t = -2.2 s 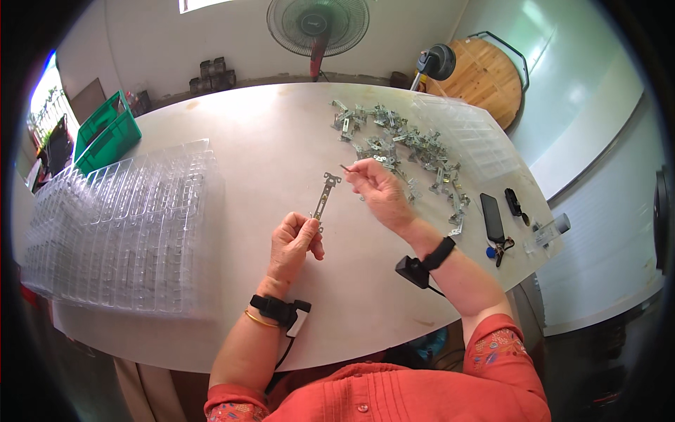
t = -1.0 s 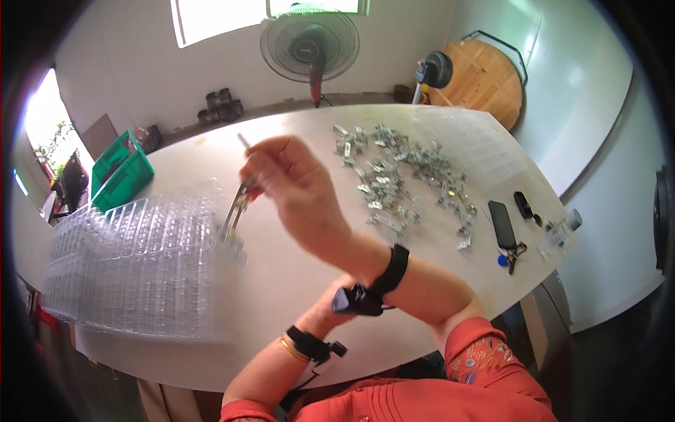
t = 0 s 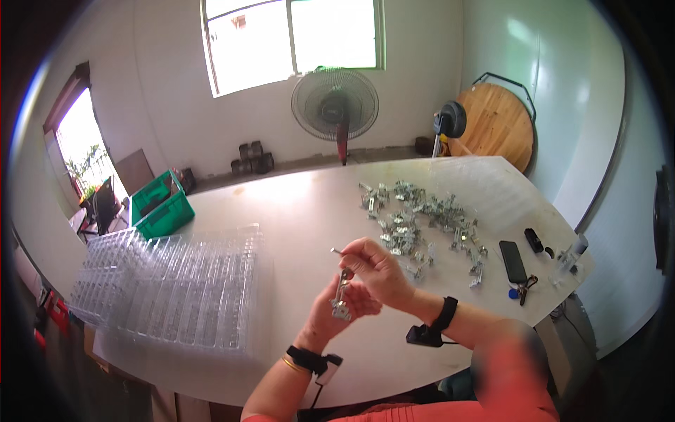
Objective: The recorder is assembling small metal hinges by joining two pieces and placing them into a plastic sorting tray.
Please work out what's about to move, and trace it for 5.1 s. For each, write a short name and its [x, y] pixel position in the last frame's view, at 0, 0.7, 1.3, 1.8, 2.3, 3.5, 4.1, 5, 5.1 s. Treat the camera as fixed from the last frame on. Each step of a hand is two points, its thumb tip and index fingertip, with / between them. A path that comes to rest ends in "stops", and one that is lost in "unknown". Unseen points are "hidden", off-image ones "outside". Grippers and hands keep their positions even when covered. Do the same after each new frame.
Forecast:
slotted metal hinge bracket: [341, 292] [341, 300] [334, 292] [335, 295] [342, 290] [337, 298] [340, 299] [360, 308] [359, 305]
thin metal pin: [337, 252] [343, 269] [348, 274] [349, 279] [350, 282] [359, 286] [357, 288] [361, 288] [365, 280]
left hand: [336, 275]/[370, 281] [336, 285]/[346, 291] [329, 283]/[331, 285] [331, 286]/[330, 286] [337, 290]/[334, 290] [333, 288]/[333, 291] [336, 289]/[335, 291] [357, 304]/[352, 308] [354, 302]/[350, 307]
right hand: [346, 261]/[345, 255] [350, 273]/[348, 271] [358, 276]/[357, 279] [359, 282]/[360, 284] [360, 286]/[357, 282] [365, 287]/[363, 292] [365, 291]/[362, 294] [367, 290]/[366, 298] [369, 285]/[367, 291]

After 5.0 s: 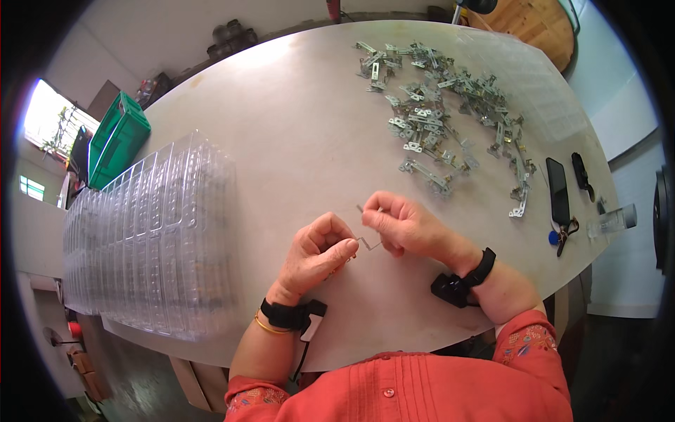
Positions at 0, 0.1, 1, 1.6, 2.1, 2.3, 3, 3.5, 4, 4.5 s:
slotted metal hinge bracket: [359, 243] [357, 238] [343, 203] [329, 210] [337, 213] [337, 212] [341, 210] [348, 212] [354, 215] [361, 217]
thin metal pin: [361, 209] [367, 197] [377, 187] [361, 203] [353, 211] [354, 212] [360, 210] [364, 213] [366, 215] [382, 190]
left hand: [354, 239]/[347, 242] [351, 234]/[344, 239] [325, 211]/[335, 184] [323, 210]/[336, 216] [335, 213]/[342, 222] [336, 213]/[342, 222] [343, 211]/[347, 220] [352, 218]/[350, 224] [359, 219]/[356, 221] [360, 223]/[355, 227]
right hand: [369, 215]/[368, 224] [374, 207]/[370, 214] [385, 190]/[375, 194] [372, 208]/[365, 212] [366, 217]/[358, 220] [367, 219]/[361, 221] [371, 218]/[370, 220] [373, 218]/[372, 218] [376, 212]/[368, 212] [383, 202]/[380, 202]

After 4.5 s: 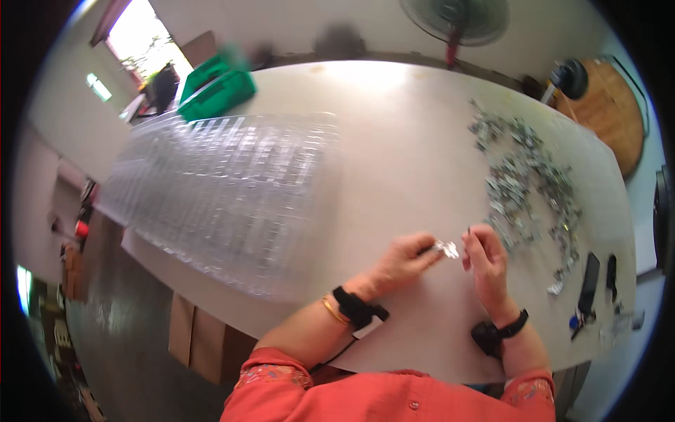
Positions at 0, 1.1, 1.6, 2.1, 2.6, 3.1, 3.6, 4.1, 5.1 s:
slotted metal hinge bracket: [441, 248] [433, 245] [440, 251] [437, 257] [427, 247] [444, 243] [436, 227] [437, 231] [430, 232]
thin metal pin: [468, 231] [443, 238] [441, 240] [450, 248] [445, 242] [463, 227] [450, 230] [442, 239] [447, 229]
left hand: [439, 252]/[432, 255] [431, 247]/[428, 256] [438, 256]/[435, 261] [436, 262]/[428, 266] [432, 251]/[423, 253] [430, 253]/[433, 247] [426, 243]/[425, 228] [427, 245]/[426, 229] [420, 239]/[417, 231]
right hand: [465, 241]/[462, 240] [451, 245]/[445, 244] [456, 246]/[443, 244] [457, 241]/[450, 238] [451, 247]/[442, 244] [467, 231]/[459, 230] [458, 238]/[451, 237] [448, 247]/[441, 246] [453, 239]/[447, 243]

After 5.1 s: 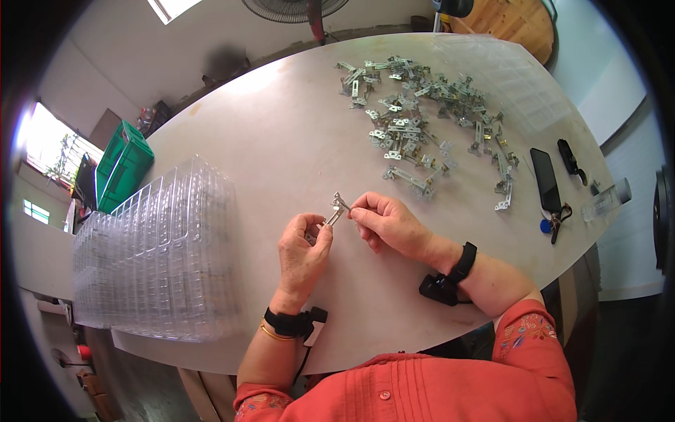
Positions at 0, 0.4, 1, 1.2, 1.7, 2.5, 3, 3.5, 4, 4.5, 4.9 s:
slotted metal hinge bracket: [334, 215] [323, 219] [332, 212] [329, 219] [115, 265] [117, 287] hidden hidden hidden hidden hidden
thin metal pin: [345, 206] [344, 201] [350, 199] [354, 195] [357, 193] [361, 195] [358, 196] [358, 194] [347, 213] [336, 232] [330, 259]
left hand: [326, 226]/[321, 220] [315, 225]/[316, 223] [327, 226]/[317, 223] [321, 234]/[313, 233] [121, 284]/[119, 282] [116, 294]/[115, 297] [112, 296]/[112, 299] [126, 220]/[126, 221] [411, 225]/[399, 229] [366, 134]/[366, 132] [391, 162]/[393, 153]
right hand: [355, 212]/[353, 218] [353, 207]/[351, 214] [357, 203]/[356, 211] [362, 200]/[359, 206] [363, 196]/[362, 202] [368, 198]/[367, 204] [366, 199]/[364, 205] [364, 198]/[363, 203] [332, 202]/[327, 205] [345, 235]/[344, 240] [345, 257]/[344, 259]

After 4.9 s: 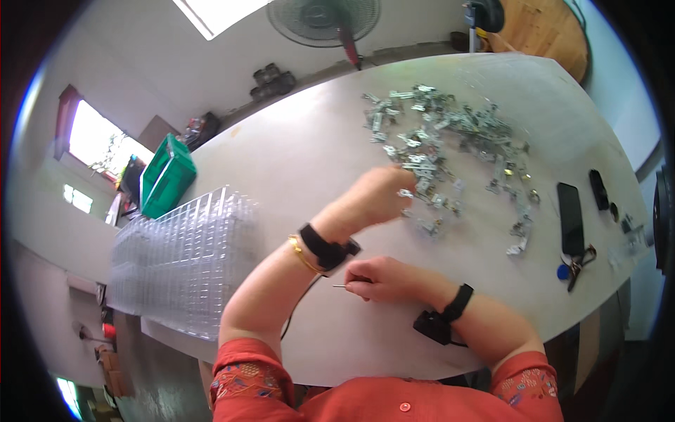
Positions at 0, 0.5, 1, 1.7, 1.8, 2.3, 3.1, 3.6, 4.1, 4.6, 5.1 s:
thin metal pin: [340, 286] [355, 285] [352, 282] [346, 279] [347, 273] [356, 242] [356, 246] [356, 246] [355, 248] [365, 230] [355, 241]
slotted metal hinge bracket: [422, 222] [434, 223] [445, 224] [327, 228] [322, 238] [339, 250] [341, 247] [347, 250] [346, 255] [335, 252] [335, 251]
left hand: [407, 200]/[411, 190] [419, 229]/[424, 226] [429, 226]/[433, 223] [319, 215]/[331, 215] [317, 223]/[328, 225] [337, 240]/[342, 242] [343, 245]/[340, 245] [353, 252]/[348, 251] [358, 257]/[350, 255] [335, 243]/[334, 247] [333, 242]/[333, 245]
right hand: [353, 287]/[353, 288] [362, 288]/[362, 286] [355, 288]/[360, 286] [357, 282]/[360, 285] [358, 278]/[360, 282] [365, 247]/[364, 253] [365, 250]/[365, 253] [367, 250]/[361, 246] [362, 253]/[361, 254] [369, 237]/[369, 239] [363, 247]/[363, 249]

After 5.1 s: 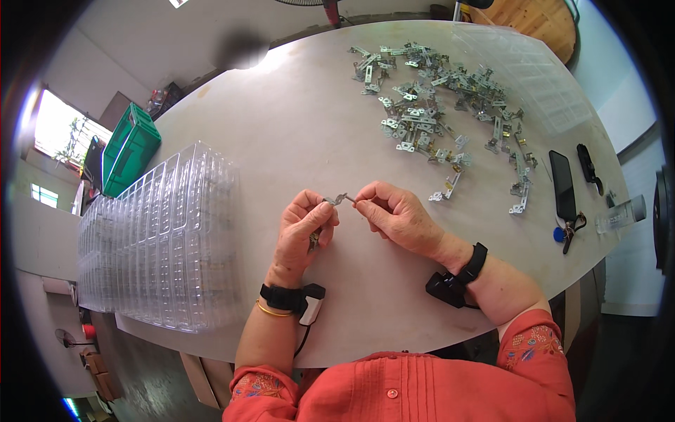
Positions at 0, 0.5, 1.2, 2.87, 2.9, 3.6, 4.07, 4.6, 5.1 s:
thin metal pin: [350, 199] [348, 199] [364, 185] [353, 195] [352, 196] [349, 202] [349, 205] [356, 193] [351, 197]
slotted metal hinge bracket: [328, 211] [348, 212] [352, 221] [328, 198] [329, 198] [341, 205] [341, 209] [330, 204] [332, 204]
left hand: [323, 202]/[323, 206] [345, 215]/[337, 218] [351, 222]/[343, 223] [319, 197]/[330, 205] [320, 198]/[331, 207] [340, 207]/[337, 217] [346, 212]/[342, 218] [324, 199]/[332, 214] [325, 200]/[331, 212]

